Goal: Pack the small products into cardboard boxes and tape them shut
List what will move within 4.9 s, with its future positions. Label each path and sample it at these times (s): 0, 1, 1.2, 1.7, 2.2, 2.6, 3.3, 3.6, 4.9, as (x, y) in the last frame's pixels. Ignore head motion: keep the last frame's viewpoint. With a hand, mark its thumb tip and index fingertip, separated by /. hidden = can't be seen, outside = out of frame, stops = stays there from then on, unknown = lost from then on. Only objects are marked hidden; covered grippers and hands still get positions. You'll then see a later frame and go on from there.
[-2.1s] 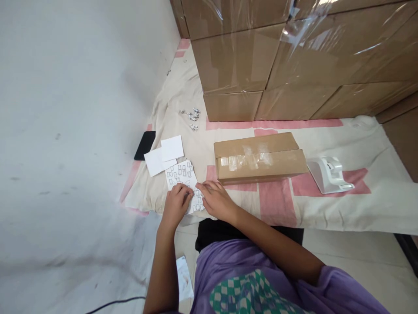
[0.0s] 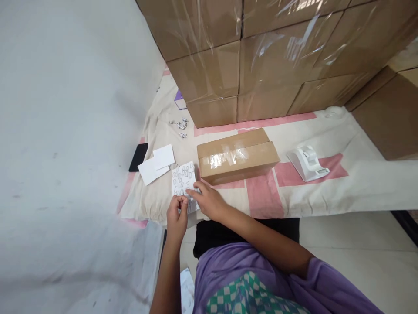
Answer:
closed cardboard box: (236, 157) (236, 162) (240, 152) (233, 148) stops
sheet of label stickers: (184, 185) (207, 183) (212, 182) stops
left hand: (186, 199)/(187, 203) (204, 158)/(196, 150) (210, 142)/(199, 134) (212, 128)/(205, 119) (212, 129)/(200, 116) (212, 129)/(199, 115) (212, 129)/(202, 115) (212, 129)/(203, 116) (212, 129)/(206, 119)
right hand: (198, 198)/(186, 191) (260, 190)/(254, 193) (294, 171)/(288, 175) (266, 165)/(263, 168) (258, 167)/(257, 170) (258, 165)/(258, 171) (257, 166)/(259, 167) (256, 166)/(263, 166) (264, 163)/(266, 163)

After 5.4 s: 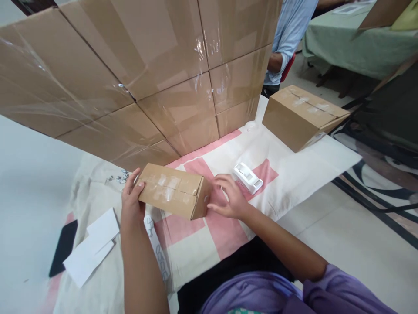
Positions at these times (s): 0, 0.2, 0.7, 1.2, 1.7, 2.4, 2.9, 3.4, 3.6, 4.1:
closed cardboard box: (174, 191) (172, 190) (213, 202) (391, 173) (346, 154) (328, 148) (308, 131) (294, 116) (291, 118) (269, 118)
closed cardboard box: (302, 117) (302, 117) (302, 117) (302, 117) (302, 117) (282, 106) (275, 101) (269, 90) (268, 84) (268, 84)
right hand: (207, 206)/(211, 185) (196, 223)/(203, 175) (252, 239)/(262, 184) (389, 209)/outside (346, 185)/(411, 163) (328, 176)/(383, 154) (312, 155)/(354, 129) (295, 138)/(330, 113) (296, 137)/(334, 112) (244, 136)/(266, 116)

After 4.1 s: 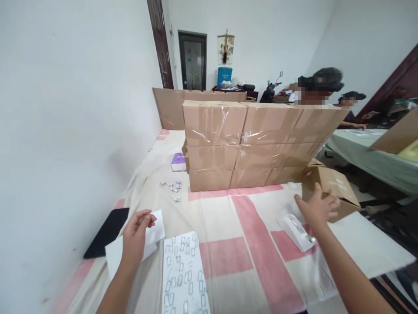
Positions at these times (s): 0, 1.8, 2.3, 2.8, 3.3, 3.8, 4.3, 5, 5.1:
cardboard box with flaps: (185, 154) (185, 154) (182, 140) (125, 155) (247, 219) (301, 211) (277, 246) (264, 233) (262, 233)
purple tissue pack: (178, 162) (178, 162) (173, 160) (111, 205) (123, 286) (224, 233) (234, 216) (229, 243) (228, 244)
left hand: (152, 214)/(150, 213) (178, 153)/(178, 154) (173, 162)/(171, 163) (122, 211)/(112, 209) (144, 297)/(127, 283) (248, 258)/(202, 231) (229, 262)/(227, 258) (223, 267)/(223, 266) (222, 267)/(223, 266)
right hand: (295, 193)/(316, 184) (152, 171)/(150, 161) (173, 155)/(170, 154) (151, 193)/(135, 189) (281, 239)/(266, 226) (262, 288)/(265, 178) (243, 228)/(236, 187) (238, 252)/(226, 239) (235, 252)/(225, 241)

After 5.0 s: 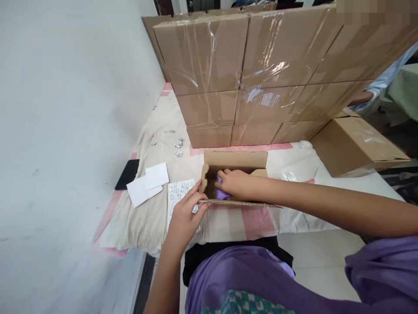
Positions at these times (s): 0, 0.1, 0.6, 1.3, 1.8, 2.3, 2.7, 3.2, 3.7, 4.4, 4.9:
cardboard box with flaps: (236, 179) (235, 178) (235, 175) (237, 173) (238, 180) (238, 184) (237, 183) (236, 185) (235, 186) (238, 189) (238, 189)
purple tissue pack: (222, 189) (221, 190) (218, 190) (233, 177) hidden hidden hidden hidden hidden hidden hidden
white tape dispenser: (291, 177) (291, 177) (291, 177) (291, 177) (291, 177) (291, 177) (291, 177) (291, 184) (292, 185) stops
left hand: (206, 202)/(208, 202) (206, 203)/(208, 202) (205, 201)/(207, 202) (211, 187)/(202, 167) (211, 186)/(214, 176) (211, 186)/(214, 177) (212, 187)/(214, 177) (212, 185)/(213, 177) (211, 184)/(212, 176) (305, 203)/(285, 170) (301, 202)/(285, 172)
right hand: (227, 196)/(219, 186) (225, 196)/(218, 187) (221, 196)/(217, 187) (274, 172)/(277, 152) (268, 183)/(260, 180) (279, 187)/(274, 180) (271, 192)/(268, 189) (290, 192)/(293, 185) (302, 188)/(295, 186) (298, 190)/(302, 192) (306, 201)/(310, 208)

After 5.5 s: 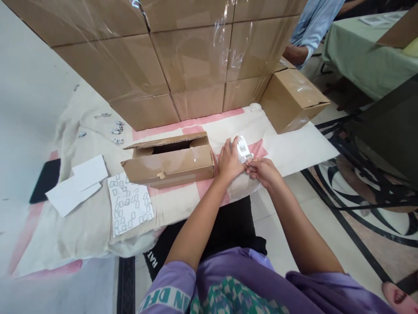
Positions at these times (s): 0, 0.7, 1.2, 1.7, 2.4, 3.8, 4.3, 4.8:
cardboard box with flaps: (169, 161) (169, 161) (169, 161) (169, 161) (169, 161) (174, 160) (181, 160) (182, 159)
strip of clear tape: hidden (247, 173) (183, 220) (158, 208) (154, 200) (162, 155) (168, 165) (168, 165)
left hand: (249, 162)/(237, 138) (244, 177)/(242, 154) (176, 225)/(180, 226) (113, 229)/(118, 230) (116, 221)/(118, 228) (161, 161)/(154, 144) (126, 198)/(88, 190) (115, 192)/(103, 188)
right hand: (244, 162)/(250, 164) (244, 176)/(250, 182) (183, 219)/(187, 223) (188, 196)/(195, 199) (178, 191)/(175, 181) (167, 170)/(169, 151) (201, 171)/(205, 137) (201, 179)/(211, 153)

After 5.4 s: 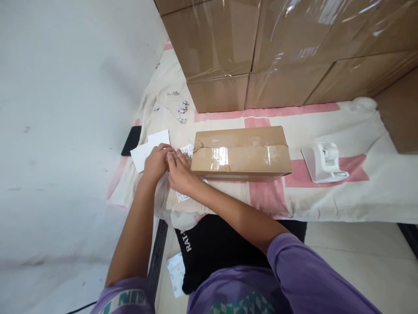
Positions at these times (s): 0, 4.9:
right hand: (171, 172)/(170, 154) (162, 167)/(162, 166)

